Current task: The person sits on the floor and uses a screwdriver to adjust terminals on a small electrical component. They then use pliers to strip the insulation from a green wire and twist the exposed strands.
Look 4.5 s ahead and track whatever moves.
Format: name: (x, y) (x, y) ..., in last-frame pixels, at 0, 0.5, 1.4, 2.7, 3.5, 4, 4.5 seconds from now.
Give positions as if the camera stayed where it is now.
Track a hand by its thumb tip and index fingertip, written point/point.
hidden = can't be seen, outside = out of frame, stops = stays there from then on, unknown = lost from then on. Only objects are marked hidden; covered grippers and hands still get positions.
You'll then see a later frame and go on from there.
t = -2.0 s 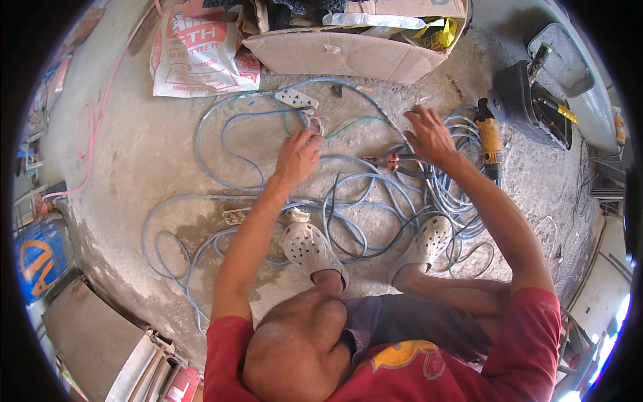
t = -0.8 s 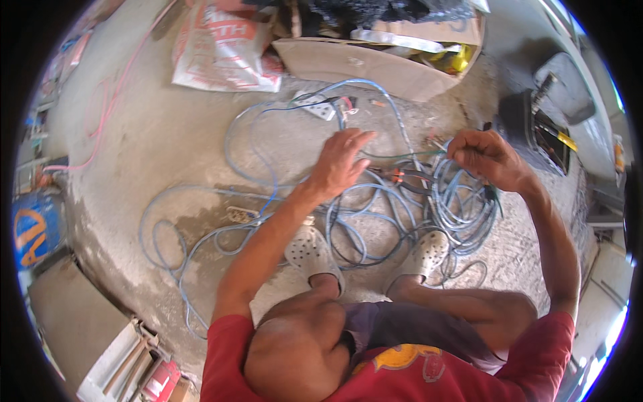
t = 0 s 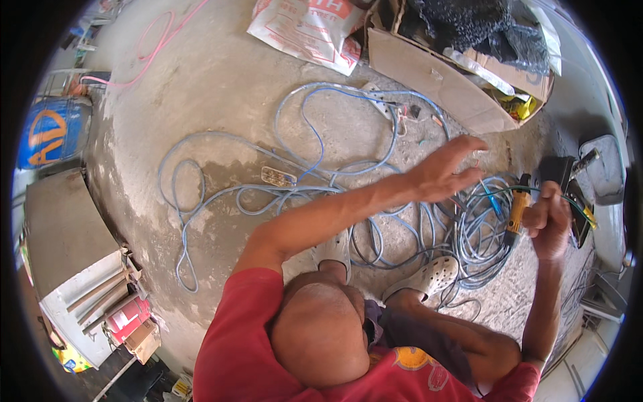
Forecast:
thin green wire: (522, 188) (406, 214) (347, 187) (406, 230) (404, 231) stops
pliers with orange and black handles: (458, 190) (458, 190) (432, 191) (432, 183) (426, 185) stops
left hand: (473, 177)/(482, 148) (417, 124)/(422, 139) (298, 106)/(302, 103) (400, 150)/(401, 153) (399, 152)/(399, 160) (401, 153)/(400, 162) (399, 150)/(400, 156)
right hand: (555, 195)/(543, 190) (391, 183)/(394, 208) (439, 208)/(435, 191) (434, 213)/(428, 192) (428, 217)/(423, 192) (428, 219)/(424, 195) (429, 217)/(423, 190)

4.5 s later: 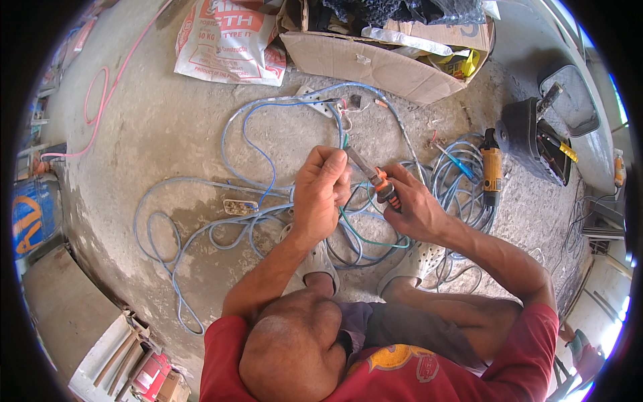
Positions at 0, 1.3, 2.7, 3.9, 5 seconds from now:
thin green wire: (359, 236) (361, 237) (354, 219) (360, 233) (288, 277)
pliers with orange and black handles: (378, 178) (378, 181) (376, 161) (380, 169) (517, 141)
left hand: (338, 153)/(341, 159) (334, 155)/(337, 165) (321, 122)/(327, 131) (331, 140)/(332, 153) (273, 229)/(274, 234)
right hand: (392, 209)/(379, 184) (392, 206)/(380, 185) (396, 201)/(375, 172) (399, 199)/(388, 173) (510, 151)/(503, 133)

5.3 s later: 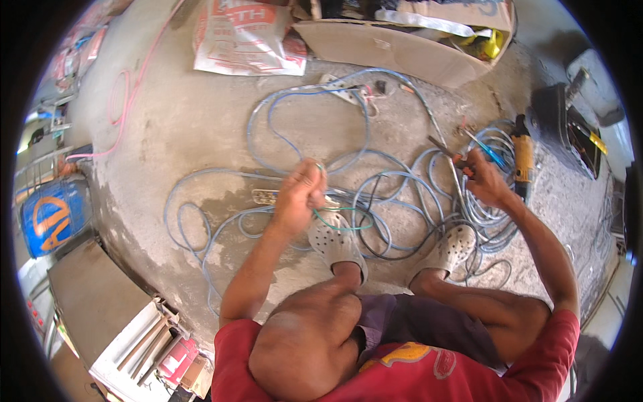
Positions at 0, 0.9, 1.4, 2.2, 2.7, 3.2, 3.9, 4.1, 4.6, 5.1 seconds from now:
thin green wire: (340, 227) (305, 206) (358, 203) (316, 193) (329, 130) (299, 137) (288, 139) (290, 143) (361, 179) (307, 178)
pliers with orange and black handles: (457, 160) (404, 167) (401, 157) (422, 119) (427, 132) (400, 163) (396, 158) (396, 158) (396, 159) (390, 154)
left hand: (313, 168)/(321, 171) (295, 128)/(299, 118) (333, 146)/(345, 136) (403, 181)/(396, 171) (348, 150)/(365, 139) (358, 143)/(351, 133) (349, 135)/(341, 121) (348, 134)/(342, 120) (358, 142)/(356, 132) (343, 132)/(344, 121)
right hand: (472, 179)/(464, 161) (425, 205)/(407, 175) (421, 188)/(406, 162) (420, 162)/(411, 162) (429, 176)/(417, 147) (414, 198)/(403, 175) (413, 197)/(403, 178) (414, 195)/(403, 178) (413, 195)/(399, 180) (410, 193)/(400, 172)

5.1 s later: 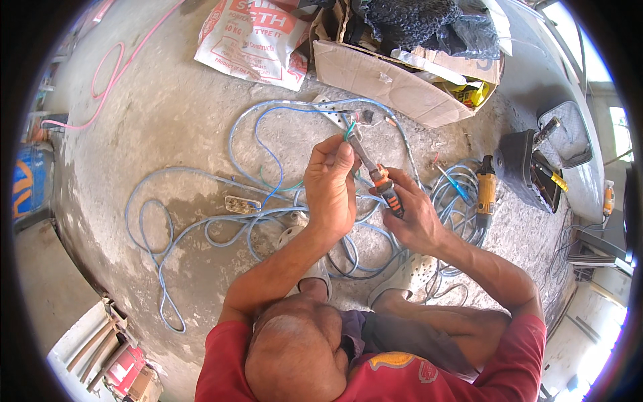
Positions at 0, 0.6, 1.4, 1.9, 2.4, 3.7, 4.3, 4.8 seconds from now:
thin green wire: (299, 185) (297, 187) (324, 202) (344, 212) (347, 216) (349, 221) (338, 244) (342, 234)
pliers with orange and black handles: (378, 174) (374, 177) (437, 186) (379, 186) (377, 183) (391, 190) (385, 203) (379, 188)
left hand: (343, 146)/(344, 137) (340, 150)/(338, 140) (317, 172)/(325, 162) (333, 151)/(344, 139) (336, 152)/(344, 142) (354, 175)/(360, 165) (341, 177)/(357, 170) (334, 163)/(352, 150)
right hand: (391, 212)/(385, 191) (388, 211)/(380, 191) (443, 212)/(430, 191) (399, 225)/(377, 193) (393, 219)/(377, 194) (406, 207)/(402, 185) (406, 226)/(394, 208) (397, 217)/(386, 193)

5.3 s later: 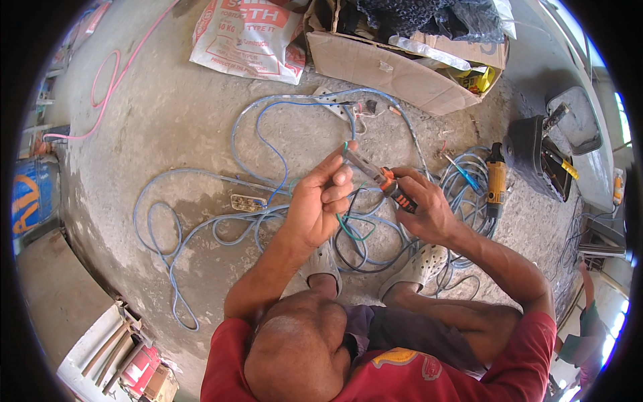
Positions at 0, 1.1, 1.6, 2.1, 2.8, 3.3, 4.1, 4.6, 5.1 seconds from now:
thin green wire: (348, 231) (347, 256) (335, 237) (333, 244) (335, 254) (337, 257) (345, 258) (277, 244) (350, 244)
pliers with orange and black handles: (385, 180) (406, 182) (421, 162) (383, 184) (385, 187) (386, 187) (398, 190) (511, 149) (388, 194)
left hand: (333, 159)/(353, 145) (360, 188)/(370, 187) (324, 184)/(324, 185) (329, 166)/(337, 174) (330, 172)/(342, 181) (330, 176)/(342, 185) (351, 188)/(359, 195) (294, 213)/(294, 225) (316, 176)/(326, 194)
right hand: (405, 207)/(393, 184) (428, 180)/(420, 165) (438, 186)/(432, 162) (408, 220)/(390, 196) (410, 213)/(394, 195) (412, 211)/(396, 193) (417, 203)/(407, 177) (500, 162)/(499, 141) (418, 221)/(403, 205)

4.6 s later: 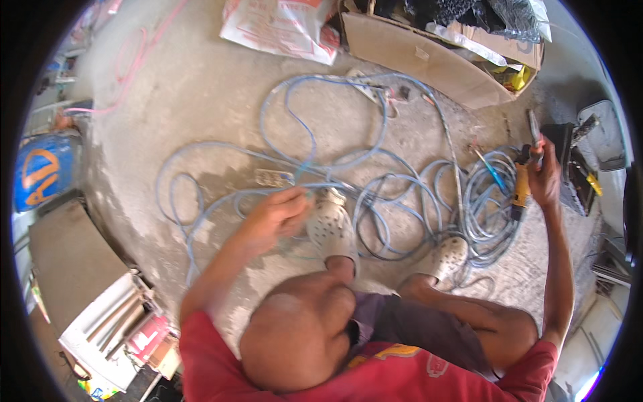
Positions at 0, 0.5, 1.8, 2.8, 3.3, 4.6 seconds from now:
thin green wire: (293, 226) (366, 230) (367, 244) (332, 178) (361, 221) (358, 235)
pliers with orange and black handles: (537, 146) (409, 182) (415, 180) (430, 167) (419, 163) (424, 182)
left hand: (312, 195)/(312, 207) (335, 158)/(345, 177) (363, 177)/(371, 193) (337, 149)/(332, 140) (351, 149)/(362, 160) (377, 181)/(382, 191)
right hand: (526, 158)/(525, 136) (438, 211)/(423, 194) (442, 199)/(436, 187) (454, 206)/(433, 174) (449, 197)/(423, 167) (450, 201)/(437, 184)

